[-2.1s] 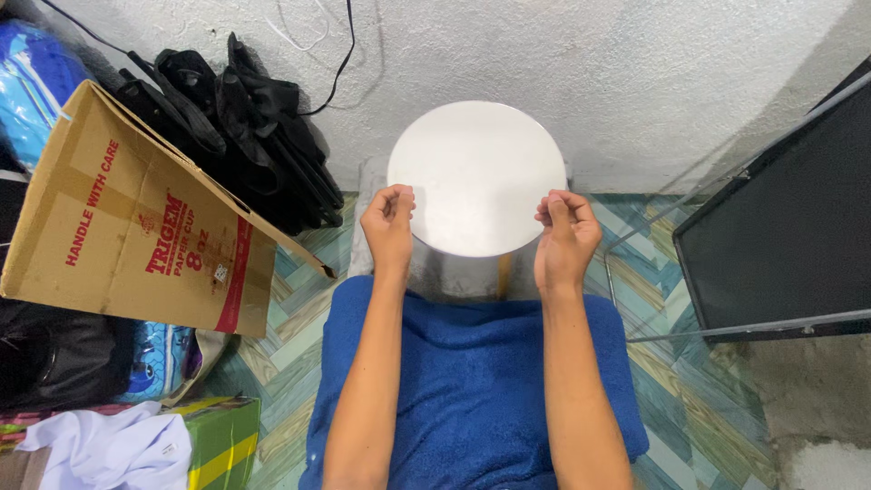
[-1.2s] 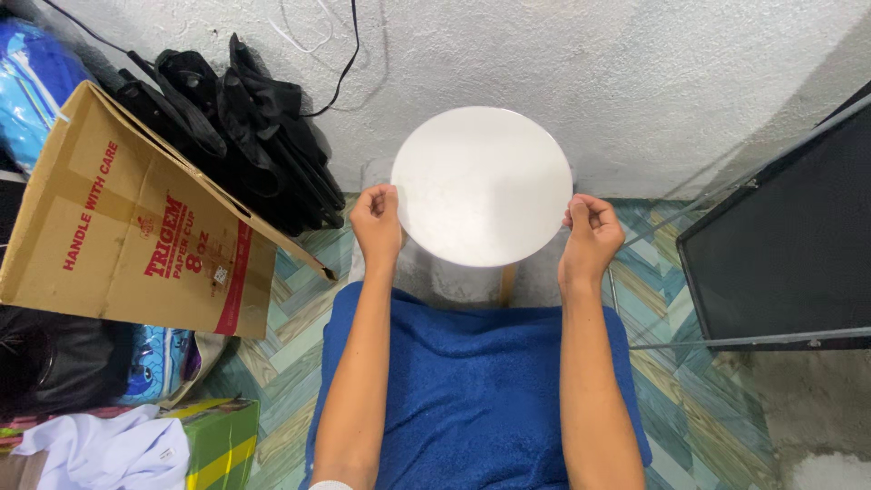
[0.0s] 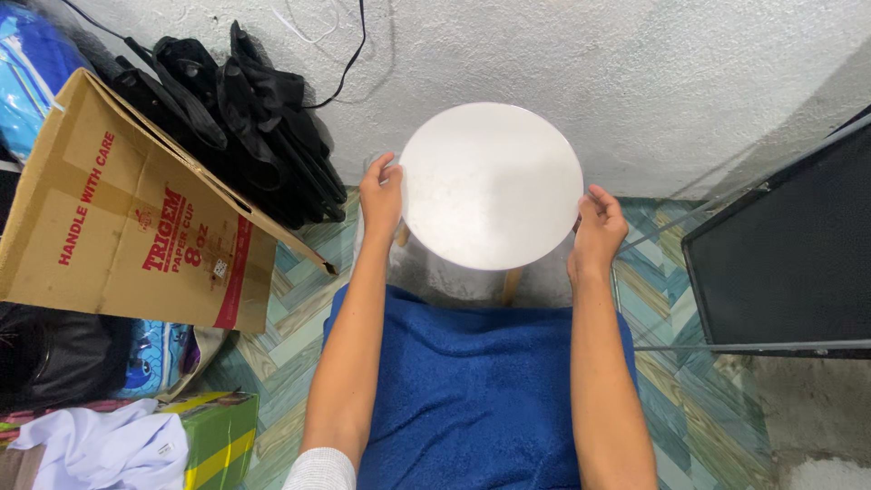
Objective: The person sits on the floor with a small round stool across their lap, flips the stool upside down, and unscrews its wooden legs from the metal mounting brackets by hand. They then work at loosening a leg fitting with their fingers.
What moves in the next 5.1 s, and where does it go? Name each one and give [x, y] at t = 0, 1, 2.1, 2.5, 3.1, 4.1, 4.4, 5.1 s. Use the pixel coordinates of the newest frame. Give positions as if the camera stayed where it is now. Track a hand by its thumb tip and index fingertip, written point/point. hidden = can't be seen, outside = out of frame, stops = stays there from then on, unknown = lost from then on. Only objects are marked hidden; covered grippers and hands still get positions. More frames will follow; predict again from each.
left hand: [398, 166]/[391, 151] [404, 160]/[406, 148] [414, 154]/[425, 147] [409, 154]/[431, 159] [406, 156]/[425, 162] [409, 171]/[405, 147] [411, 172]/[403, 147] [416, 162]/[408, 133]
right hand: [583, 195]/[589, 182] [580, 193]/[570, 186] [582, 185]/[570, 179] [581, 185]/[567, 179] [581, 180]/[568, 176] [579, 179]/[565, 176] [578, 182]/[563, 179] [588, 172]/[573, 166]

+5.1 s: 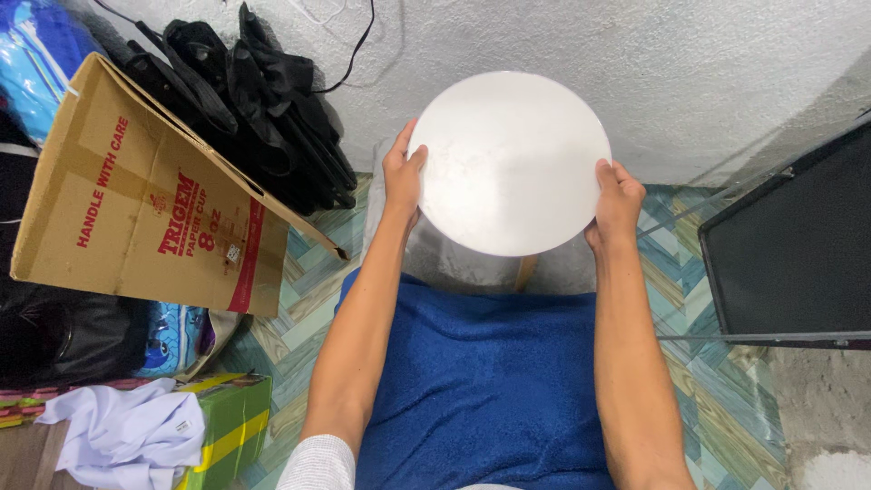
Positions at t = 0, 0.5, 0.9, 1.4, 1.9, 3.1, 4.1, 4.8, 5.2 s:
round white stool with three wooden legs: [510, 163] [513, 161] [516, 160] [521, 157] [525, 154] [531, 156] [531, 159] [533, 165] [533, 173]
left hand: [426, 147]/[418, 118] [426, 146]/[418, 117] [428, 144]/[418, 115] [429, 146]/[421, 116] [432, 145]/[425, 116] [439, 151]/[432, 125] [430, 155]/[429, 145] [441, 169]/[437, 159] [449, 178]/[444, 171]
right hand: [602, 158]/[586, 151] [607, 157]/[590, 152] [612, 155]/[595, 150] [621, 150]/[602, 143] [629, 146]/[610, 139] [638, 145]/[620, 138] [628, 144]/[615, 133] [622, 142]/[613, 128] [612, 146]/[612, 129]

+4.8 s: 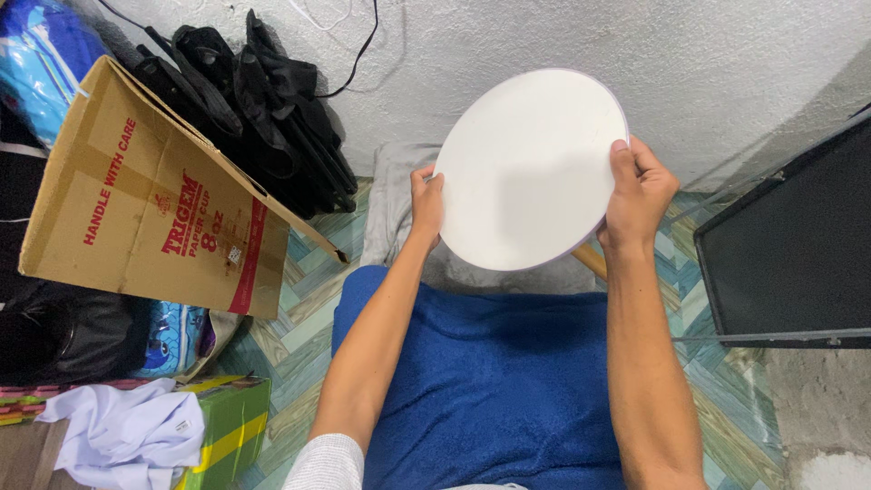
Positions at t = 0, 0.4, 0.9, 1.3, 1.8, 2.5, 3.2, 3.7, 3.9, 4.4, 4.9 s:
round white stool with three wooden legs: [531, 169] [531, 177] [530, 182] [525, 185] [520, 188] [518, 187] [514, 190] [510, 196] [509, 199] stops
left hand: [441, 173]/[437, 163] [449, 182]/[443, 176] [456, 190]/[450, 186] [454, 195]/[448, 189] [451, 196]/[446, 193] [451, 196]/[447, 193] [452, 200]/[448, 198] [453, 205]/[450, 203] [455, 207]/[452, 206] [460, 207]/[454, 208] [467, 199]/[452, 203]
right hand: [617, 145]/[609, 132] [608, 150]/[607, 134] [599, 151]/[599, 135] [587, 155]/[587, 141] [574, 160]/[580, 140] [560, 169]/[574, 139] [550, 179]/[566, 140] [540, 186]/[556, 149] [539, 188]/[553, 150] [534, 194]/[545, 155] [530, 197]/[537, 162]

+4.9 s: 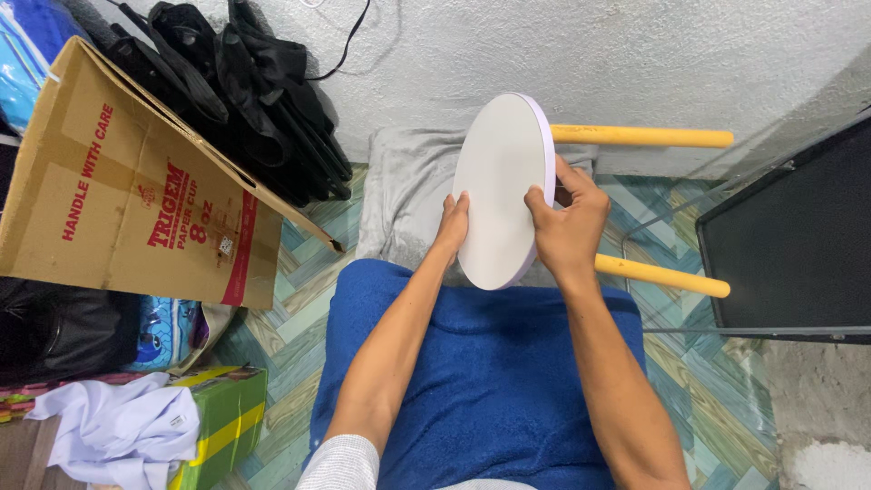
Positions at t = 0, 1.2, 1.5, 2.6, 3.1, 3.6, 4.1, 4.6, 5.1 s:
round white stool with three wooden legs: [505, 191] [499, 198] [498, 201] [491, 205] [490, 205] [486, 205] [482, 207] [475, 206] [468, 206]
left hand: [466, 187]/[450, 190] [487, 167]/[468, 167] [497, 160]/[476, 159] [520, 173]/[465, 153] [511, 175]/[459, 153] [498, 183]/[459, 147] [486, 185]/[471, 146] [479, 178]/[472, 144] [468, 178]/[464, 152]
right hand: [531, 188]/[538, 151] [514, 202]/[518, 168] [511, 206]/[514, 171] [493, 209]/[498, 197] [487, 214]/[491, 196] [481, 216]/[490, 191] [476, 223]/[482, 196] [480, 219]/[484, 200] [482, 229]/[484, 224]

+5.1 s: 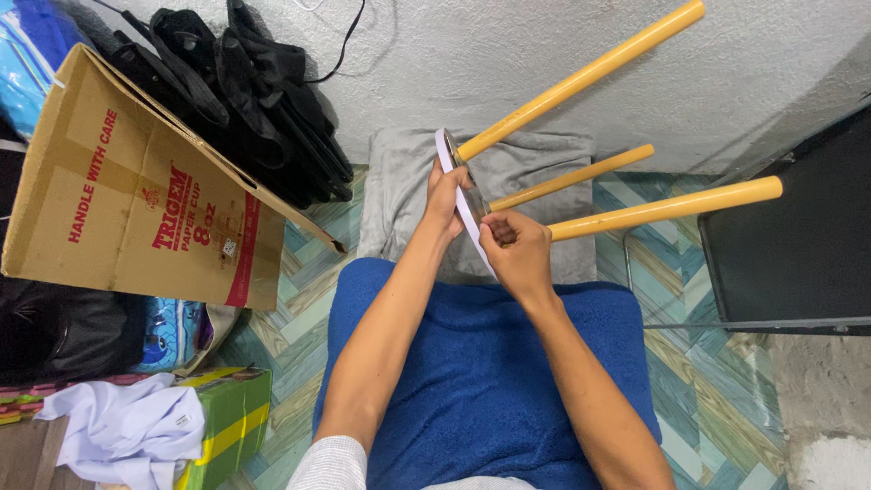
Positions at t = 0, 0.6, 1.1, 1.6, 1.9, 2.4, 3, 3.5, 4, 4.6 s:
round white stool with three wooden legs: [468, 204] [464, 203] [465, 201] [469, 202] [472, 204] [476, 208] [480, 209] stops
left hand: [468, 176]/[463, 151] [460, 175]/[454, 147] [458, 171]/[452, 145] [460, 171]/[455, 146] [462, 173]/[457, 145] [465, 177]/[464, 158] [464, 178]/[469, 159] [467, 180]/[472, 168] stops
right hand: [483, 227]/[484, 222] [490, 245]/[488, 239] [499, 250]/[499, 243] [497, 235]/[498, 233] [496, 226]/[506, 225] [496, 215]/[496, 216] [499, 214]/[500, 211] [511, 208]/[509, 204] stops

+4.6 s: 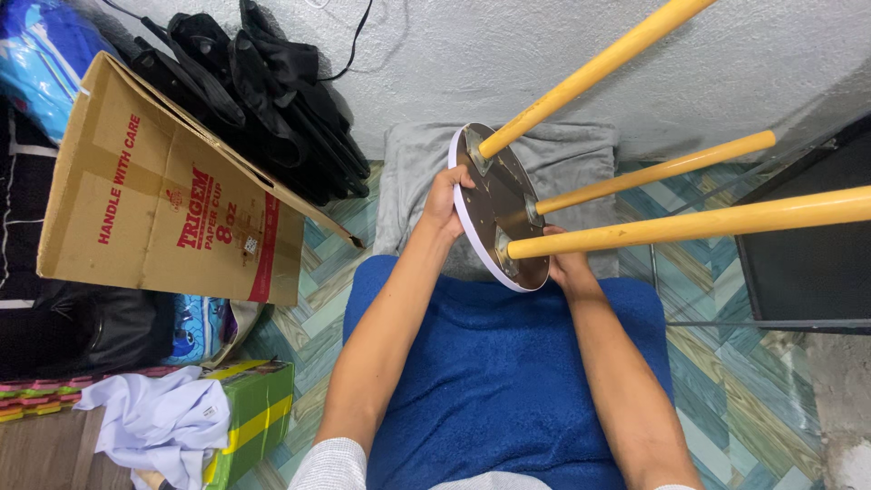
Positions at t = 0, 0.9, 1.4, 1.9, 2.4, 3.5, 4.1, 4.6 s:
round white stool with three wooden legs: [499, 207] [506, 210] [513, 210] [518, 212] [517, 215] [508, 220] stops
left hand: [477, 167]/[481, 165] [477, 166]/[496, 159] [472, 143]/[491, 138] [461, 151]/[474, 147] [442, 170]/[460, 187] [442, 197]/[455, 183] [448, 201]/[447, 184] [459, 210]/[444, 183]
right hand: [531, 198]/[530, 194] [548, 203]/[553, 196] [558, 208]/[563, 196] [577, 207]/[583, 198] [580, 204]/[586, 195] [559, 213]/[570, 186] [553, 214]/[569, 185] [549, 217]/[563, 189]

